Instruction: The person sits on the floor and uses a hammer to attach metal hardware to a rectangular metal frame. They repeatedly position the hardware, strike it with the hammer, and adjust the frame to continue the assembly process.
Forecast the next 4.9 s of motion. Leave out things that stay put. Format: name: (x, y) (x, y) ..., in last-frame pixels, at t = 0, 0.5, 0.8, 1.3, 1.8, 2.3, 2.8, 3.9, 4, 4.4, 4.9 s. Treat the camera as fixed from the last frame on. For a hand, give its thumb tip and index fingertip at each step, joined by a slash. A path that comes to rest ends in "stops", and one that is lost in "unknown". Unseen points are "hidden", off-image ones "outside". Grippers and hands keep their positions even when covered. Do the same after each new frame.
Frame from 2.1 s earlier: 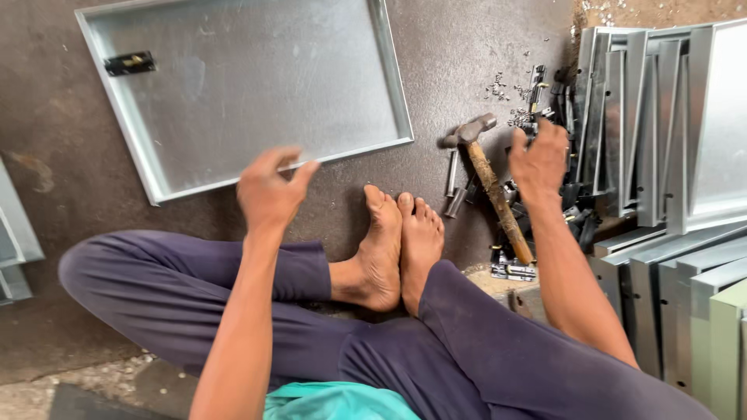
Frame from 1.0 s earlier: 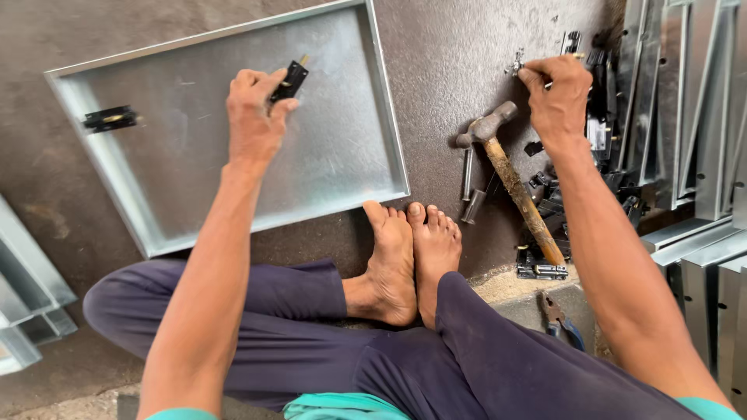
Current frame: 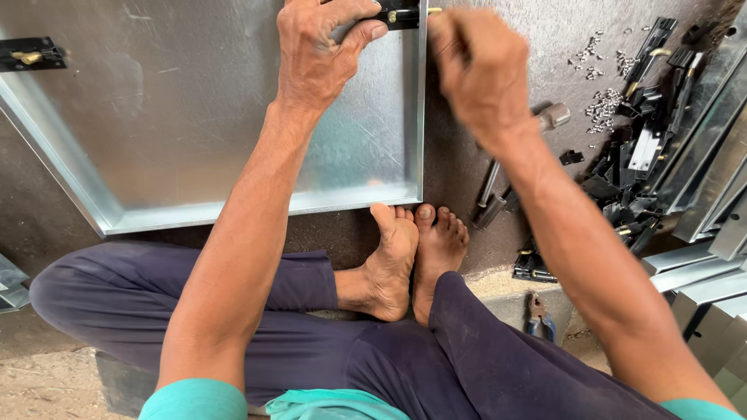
wooden-handled ball-peen hammer: (549, 120) (549, 120) (549, 120) (472, 105) (452, 81) (612, 93) (545, 129) (595, 119) (597, 124) (547, 154) (517, 163)
black latch with brass pin: (399, 15) (415, 16) (415, 26) (376, 45) (381, 40) (399, 54) stops
thin steel punch: (488, 183) (488, 183) (488, 183) (488, 183) (488, 183) (488, 183) hidden (404, 12) (424, 28) (582, 77) (582, 77)
thick steel rivet setter: (489, 212) (489, 212) (489, 212) (489, 212) (489, 212) (489, 212) (489, 212) (489, 212) (489, 212) (463, 59) (453, 9)
right hand: (431, 21)/(445, 23) (437, 31)/(450, 26) (519, 205)/(555, 189) (501, 162)/(507, 171) (486, 134)/(498, 154) (591, 157)/(564, 179) (547, 183)/(537, 211) (580, 175)/(562, 204) (578, 177)/(561, 207) (545, 197)/(538, 225) (517, 209)/(513, 224)

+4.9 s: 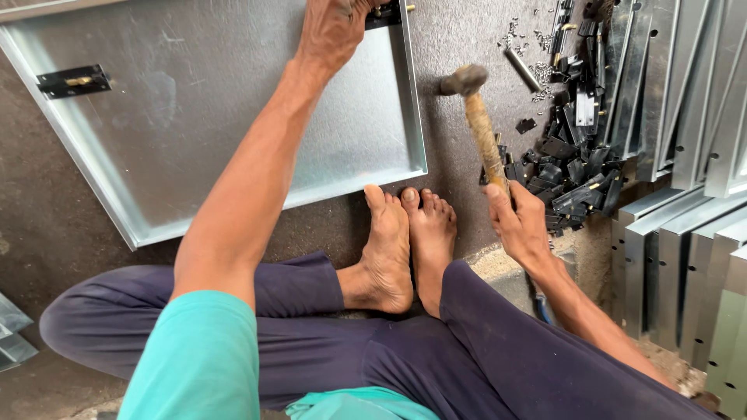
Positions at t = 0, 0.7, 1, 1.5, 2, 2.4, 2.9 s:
shallow galvanized metal tray: (222, 99) (222, 99) (222, 99) (259, 82) (249, 94) (249, 125) (141, 104)
wooden-handled ball-peen hammer: (482, 134) (569, 39) (455, 66) (525, 154) stops
thick steel rivet setter: (408, 17) outside outside (522, 125) stops
left hand: (380, 2)/(382, 2) outside outside (379, 25)/(367, 3) (344, 156)/(334, 147) (328, 202)/(306, 202) (276, 113)/(235, 129)
right hand: (492, 186)/(492, 203) (549, 127)/(524, 152) (468, 142)/(468, 172) (583, 80)/(582, 74) (551, 58)/(554, 54) (513, 85)/(509, 81) (388, 72)/(390, 49)

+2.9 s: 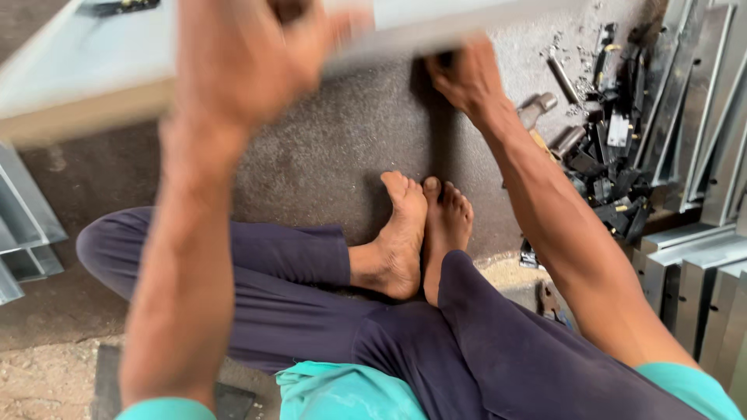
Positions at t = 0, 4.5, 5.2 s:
shallow galvanized metal tray: (233, 29) hidden (292, 88)
wooden-handled ball-peen hammer: (539, 142) (663, 59) (543, 133)
right hand: (437, 60)/(442, 38) (601, 148)/(568, 166) (545, 175)/(556, 188)

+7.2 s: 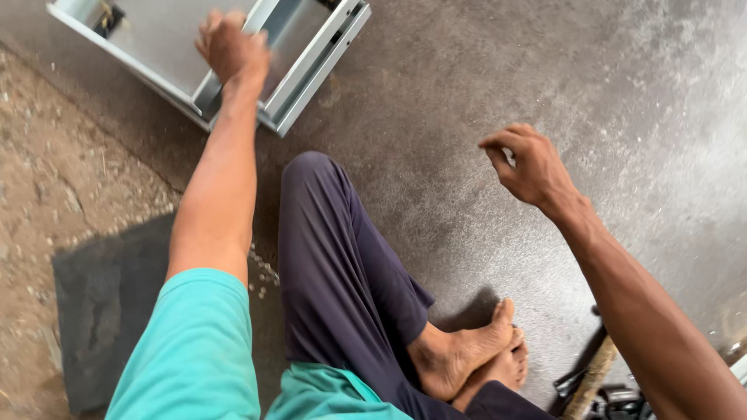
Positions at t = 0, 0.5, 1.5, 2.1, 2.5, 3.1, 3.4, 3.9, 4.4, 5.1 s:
shallow galvanized metal tray: outside outside (686, 338) (572, 215) stops
black latch with brass pin: hidden hidden hidden outside (618, 355) (554, 245) (551, 257) (564, 264) (583, 270) (604, 283)
left hand: (259, 9)/outside (539, 161)/(538, 149) (555, 261)/(562, 198) (512, 303)/(503, 289) (573, 350)/(559, 338) (511, 240)/(535, 227) (510, 246)/(529, 232) (523, 254)/(536, 243) (541, 260)/(543, 251) (558, 268)/(558, 260)
right hand: (489, 157)/(480, 153) (693, 270)/(696, 262) (616, 397)/(626, 386) (622, 414)/(638, 410) outside (640, 337)/(647, 334) (631, 341)/(632, 344) (605, 308)/(602, 304) (572, 276)/(574, 276) (574, 316)/(588, 320)

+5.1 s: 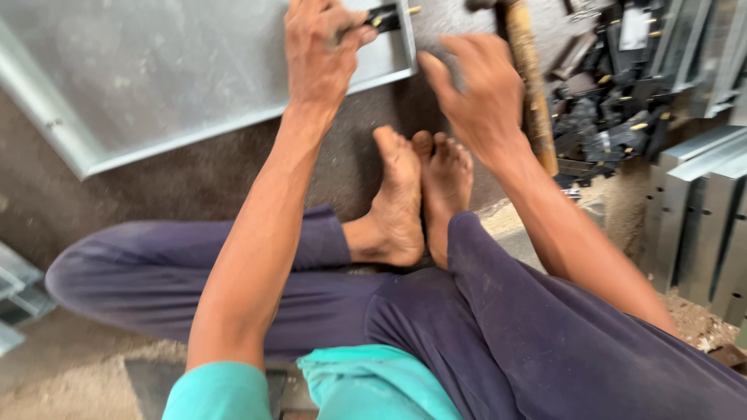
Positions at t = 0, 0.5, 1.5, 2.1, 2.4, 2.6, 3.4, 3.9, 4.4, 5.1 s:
wooden-handled ball-peen hammer: (528, 70) (534, 54) (459, 55) (509, 144) (509, 101) (494, 80) (588, 65) (569, 142) (565, 144) (474, 127)
thin steel punch: (570, 6) (570, 6) (570, 6) outside outside outside (398, 4) (448, 75) (491, 135) (491, 135)
thick steel rivet setter: (573, 55) (573, 55) (573, 55) (573, 55) (573, 55) (573, 55) hidden hidden (502, 64) outside
left hand: (375, 29)/(364, 22) (375, 33)/(363, 30) (376, 38)/(362, 37) outside outside outside (390, 18)/(395, 7) (508, 27)/(527, 23) (502, 46)/(518, 37) (375, 5)/outside
right hand: (439, 63)/(458, 47) (534, 125)/(537, 123) (470, 142)/(477, 138) (518, 196)/(517, 205) (519, 163)/(524, 180) (510, 142)/(511, 164) (524, 145)/(522, 159) (562, 197)/(549, 219) (554, 201)/(538, 224) (496, 182)/(497, 203)

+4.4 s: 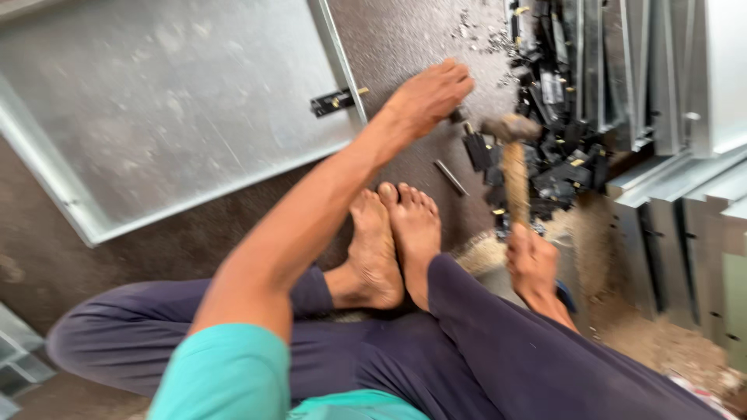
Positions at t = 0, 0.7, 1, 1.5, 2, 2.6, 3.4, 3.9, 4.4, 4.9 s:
shallow galvanized metal tray: (169, 93) (169, 93) (169, 93) (169, 93) (160, 95) (160, 92) (18, 157) (184, 135) (177, 137) (178, 133)
wooden-handled ball-peen hammer: (515, 177) (426, 172) (630, 184) (651, 184) (490, 165) (488, 143) (488, 143) (490, 147) (386, 111) (397, 116)
thick steel rivet setter: (456, 113) (330, 67) (347, 86) (347, 71) (410, 114) stops
left hand: (453, 99)/(465, 91) (334, 79)/(337, 56) (338, 88)/(343, 68) (331, 77)/(337, 63) (340, 101)/(330, 93) (357, 143)/(315, 82) (276, 109)/(243, 97) (319, 134)/(301, 126) (316, 131)/(301, 122) (323, 134)/(307, 125)
right hand: (518, 229)/(509, 252) (457, 216)/(463, 236) (529, 193)/(498, 177) (475, 155)/(472, 168) (510, 196)/(531, 198) (510, 35)/(511, 31) (341, 79)/(333, 26) (507, 188)/(532, 174) (417, 171)/(417, 180) (424, 175)/(431, 195)

